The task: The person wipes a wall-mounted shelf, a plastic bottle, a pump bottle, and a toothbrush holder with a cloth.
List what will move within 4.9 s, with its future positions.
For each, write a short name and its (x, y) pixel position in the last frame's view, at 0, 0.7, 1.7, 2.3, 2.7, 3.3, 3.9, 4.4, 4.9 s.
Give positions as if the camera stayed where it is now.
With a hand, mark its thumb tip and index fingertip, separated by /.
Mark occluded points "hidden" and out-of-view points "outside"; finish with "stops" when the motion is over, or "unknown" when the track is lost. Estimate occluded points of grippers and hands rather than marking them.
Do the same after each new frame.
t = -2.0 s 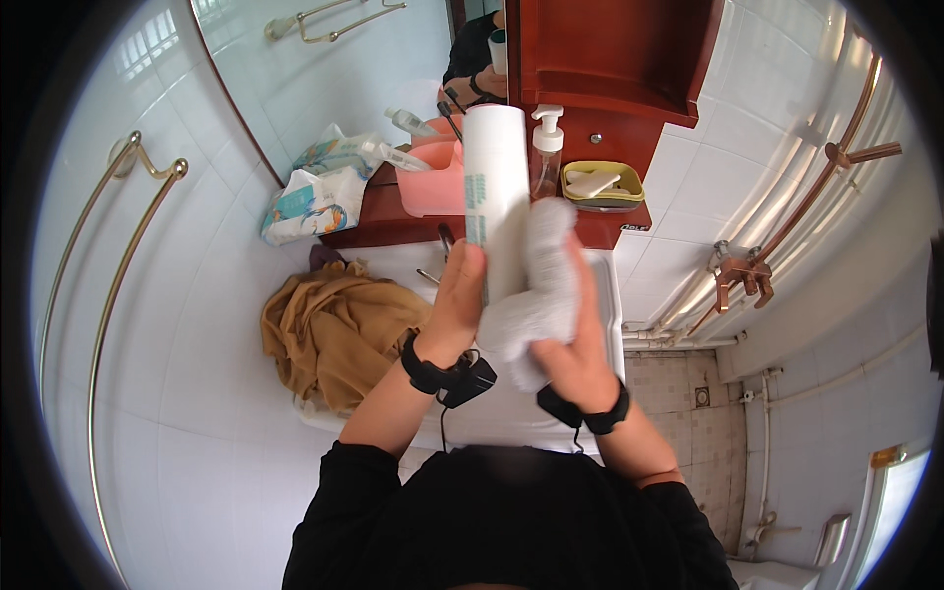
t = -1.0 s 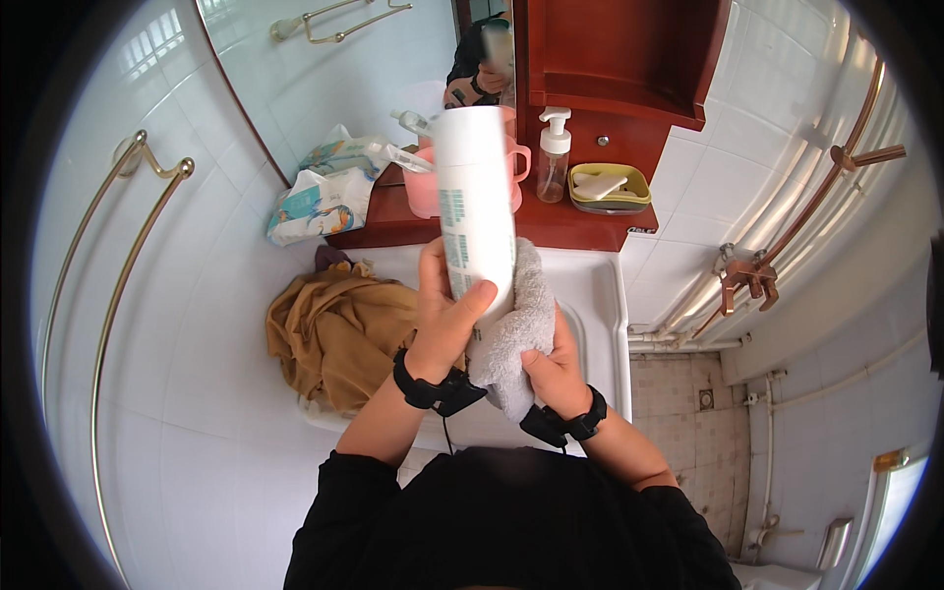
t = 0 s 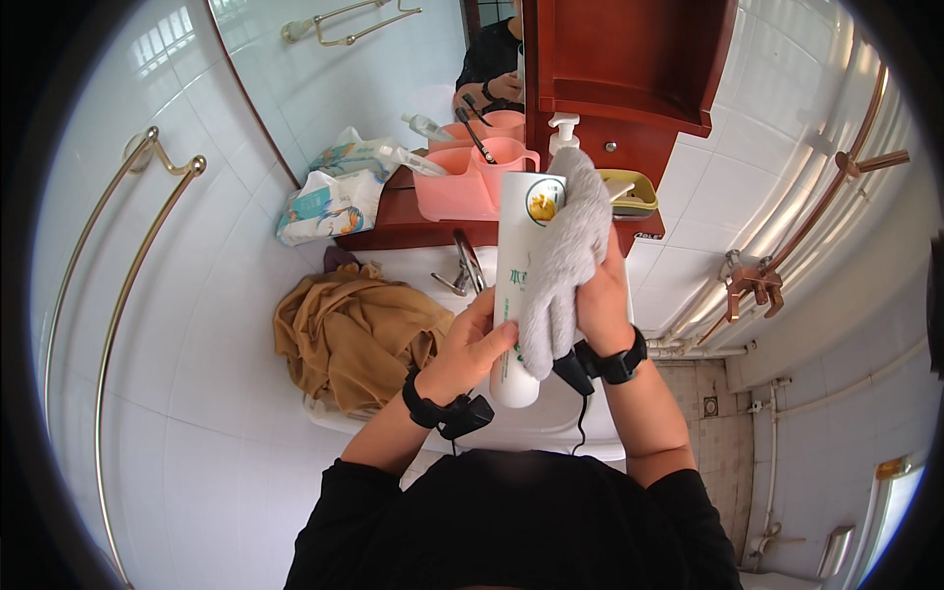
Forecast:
white plastic bottle with green print: (516, 288) (504, 315) (481, 238) (488, 239) (483, 238) (509, 283) (513, 297) (476, 265) (504, 257)
light gray cloth: (566, 258) (580, 238) (526, 337) (551, 335) (514, 328) (522, 249) (577, 238) (508, 330) (540, 364)
left hand: (511, 325)/(524, 294) (474, 289)/(546, 312) (456, 260)/(473, 236) (488, 261)/(489, 233) (466, 264)/(481, 234) (513, 315)/(498, 263) (472, 279)/(521, 281) (436, 254)/(483, 254) (469, 280)/(479, 224)
right hand: (577, 239)/(578, 194) (595, 202)/(565, 192) (537, 314)/(516, 284) (548, 331)/(543, 301) (514, 370)/(527, 295) (535, 257)/(545, 182) (575, 232)/(555, 212) (515, 351)/(524, 284) (549, 336)/(519, 326)

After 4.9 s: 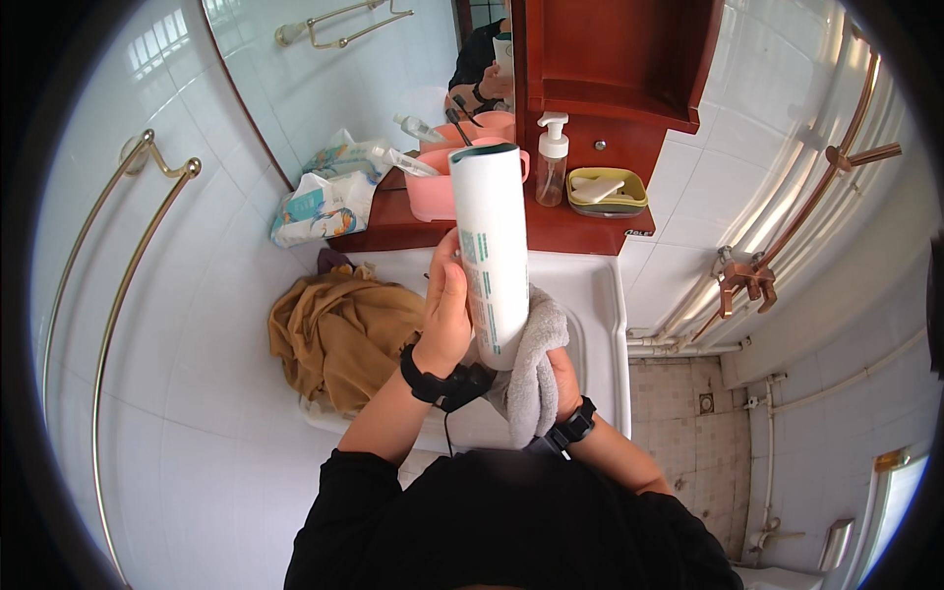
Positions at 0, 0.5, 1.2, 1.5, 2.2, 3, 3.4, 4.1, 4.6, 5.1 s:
white plastic bottle with green print: (494, 255) (503, 245) (512, 284) (520, 311) (531, 301) (476, 234) (483, 236) (466, 243) (475, 249) (500, 248)
light gray cloth: (533, 361) (530, 332) (565, 257) (607, 233) (596, 258) (520, 347) (533, 349) (524, 345) (532, 333) (561, 315)
left hand: (460, 278)/(469, 224) (505, 293)/(495, 248) (504, 315)/(520, 285) (475, 309)/(552, 317) (502, 313)/(543, 315) (487, 263)/(481, 234) (464, 249)/(487, 223) (466, 250)/(478, 230) (481, 266)/(493, 243) (503, 264)/(512, 235)
right hand: (540, 334)/(511, 324) (540, 355)/(536, 292) (586, 239)/(579, 193) (583, 184)/(560, 177) (577, 231)/(549, 220) (526, 350)/(527, 303) (537, 329)/(530, 304) (523, 366)/(535, 306) (540, 345)/(536, 289) (574, 311)/(560, 280)

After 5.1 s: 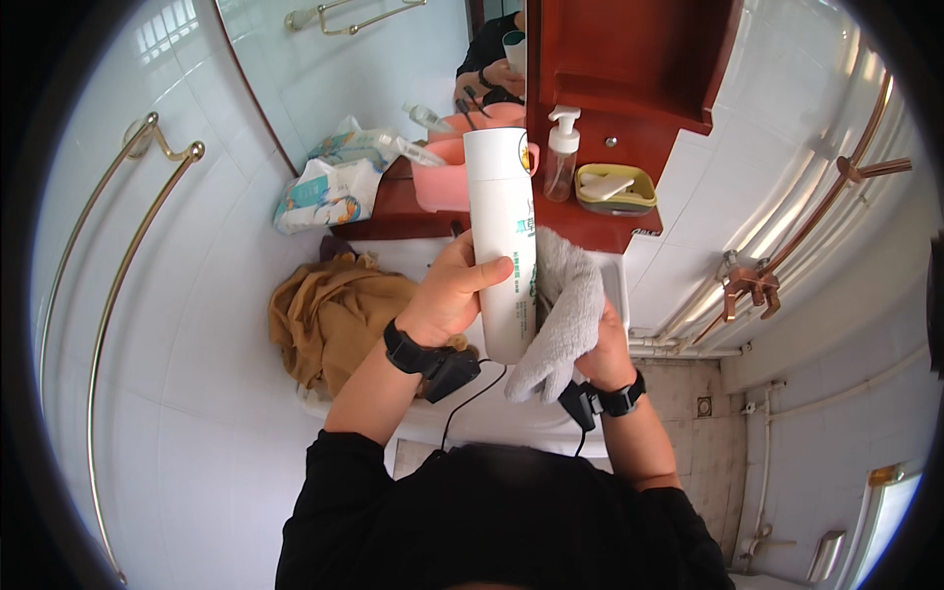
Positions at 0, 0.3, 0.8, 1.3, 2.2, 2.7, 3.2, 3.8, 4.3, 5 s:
white plastic bottle with green print: (503, 243) (522, 155) (637, 61) (634, 27) (613, 15) (606, 16) (620, 34) stops
light gray cloth: (562, 314) (571, 344) (620, 363) (641, 368) (640, 368) (636, 371) (634, 368) (628, 360) (673, 259) (656, 226)
left hand: (506, 260)/(515, 231) (537, 182)/(545, 141) (668, 59)/(655, 57) (663, 36)/(639, 21) (643, 28)/(612, 8) (636, 26)/(588, 3) (659, 50)/(604, 19) (557, 252)/(554, 251) (594, 206)/(560, 200) (575, 184)/(571, 191)
right hand: (576, 311)/(562, 279) (588, 337)/(578, 309) (636, 363)/(633, 335) (659, 369)/(656, 341) (659, 370)/(654, 345) (654, 373)/(647, 346) (656, 367)/(645, 340) (649, 358)/(645, 334) (694, 246)/(692, 231) (682, 211)/(672, 199)

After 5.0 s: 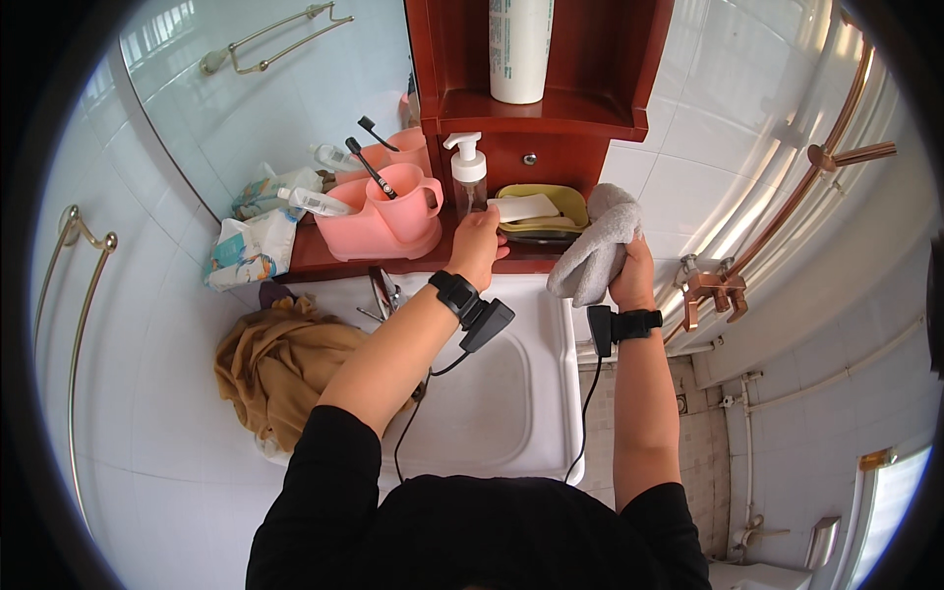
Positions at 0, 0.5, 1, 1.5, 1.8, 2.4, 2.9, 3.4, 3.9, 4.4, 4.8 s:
light gray cloth: (597, 246) (597, 253) (592, 296) (640, 325) (642, 327) (661, 335) (650, 363) (604, 304) (554, 243) stops
yellow-green soap dish with soap: (540, 212) (540, 219) (513, 263) (261, 379) (216, 514) (475, 393) (521, 314) stops
left hand: (500, 209)/(498, 215) (517, 228)/(513, 222) (475, 288)/(479, 269) (195, 440)/(210, 406) (196, 553)/(198, 511) (453, 400)/(457, 383) (502, 325)/(505, 319) (495, 323)/(493, 335) (497, 251)/(462, 212) (496, 215)/(450, 197) (500, 223)/(466, 208)
right hand: (627, 227)/(616, 213) (627, 243)/(614, 225) (622, 295)/(603, 272) (679, 326)/(669, 300) (676, 329)/(664, 310) (691, 342)/(680, 318) (660, 374)/(664, 360) (626, 307)/(620, 283) (550, 261)/(562, 225) stops

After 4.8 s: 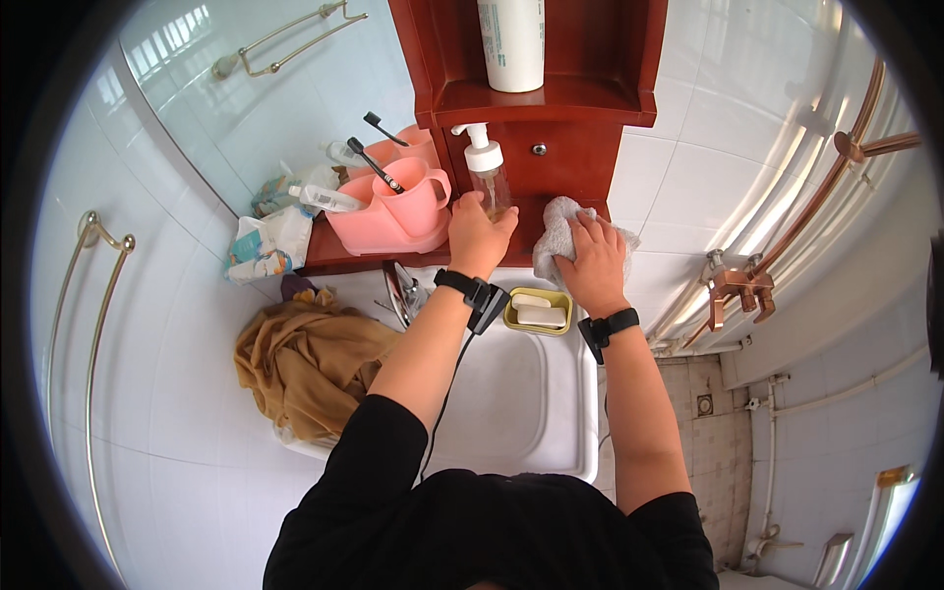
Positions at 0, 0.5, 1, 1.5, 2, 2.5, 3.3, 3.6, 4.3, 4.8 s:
light gray cloth: (571, 236) (560, 235) (511, 231) (507, 233) (572, 234) (520, 231) (524, 325) (516, 345) (508, 359) (502, 361)
clear pump bottle with white top: (487, 174) (426, 252) (381, 267) (381, 255) (380, 251) (371, 254) (398, 252) (400, 252) (406, 248) (400, 254)
left hand: (512, 216)/(478, 201) (455, 308)/(474, 268) (404, 329)/(440, 273) (404, 312)/(439, 277) (403, 311)/(437, 265) (390, 315)/(434, 260) (411, 317)/(459, 258) (414, 320)/(463, 259) (417, 311)/(464, 261) (408, 318)/(457, 265)
right hand: (560, 258)/(571, 220) (575, 216)/(591, 197) (498, 227)/(508, 213) (503, 232)/(508, 214) (578, 224)/(584, 209) (507, 236)/(511, 215) (510, 346)/(528, 312) (507, 358)/(517, 327) (494, 367)/(505, 334) (498, 361)/(503, 332)

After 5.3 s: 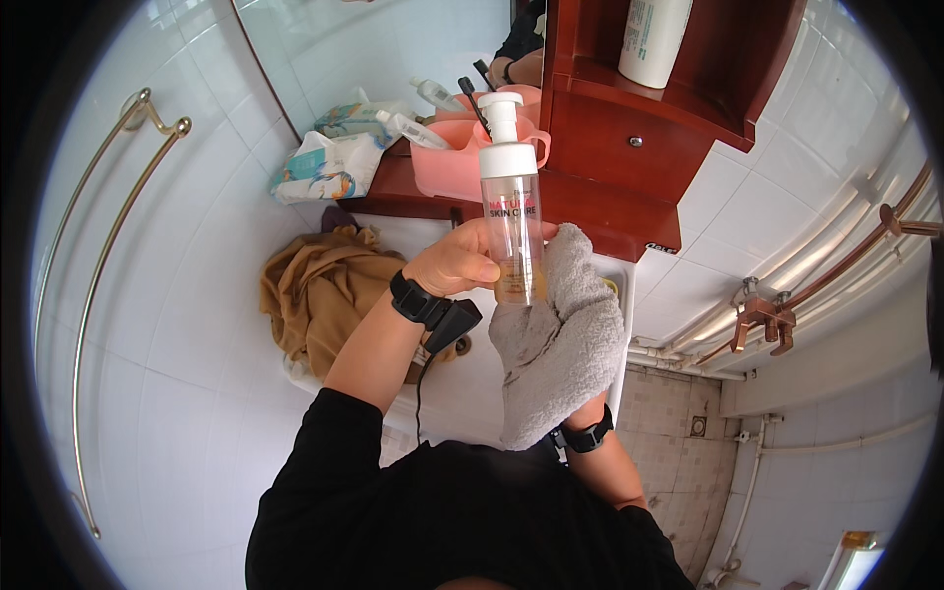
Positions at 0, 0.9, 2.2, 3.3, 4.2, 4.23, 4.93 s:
light gray cloth: (562, 336) (560, 354) (562, 347) (607, 303) (617, 304) (621, 305) (684, 306)
clear pump bottle with white top: (512, 204) (501, 216) (496, 220) (522, 249) (566, 283) (566, 281) (555, 307)
left hand: (497, 273)/(545, 229) (483, 296)/(541, 241) (491, 298)/(537, 240) (533, 317)/(536, 284) (549, 336)/(543, 281) (546, 336)/(541, 280) (517, 362)/(537, 315)
right hand: (538, 346)/(562, 304) (542, 360)/(562, 318) (553, 355)/(570, 322) (592, 300)/(611, 275) (647, 313)/(629, 276) (664, 311)/(632, 279) (689, 315)/(678, 272)

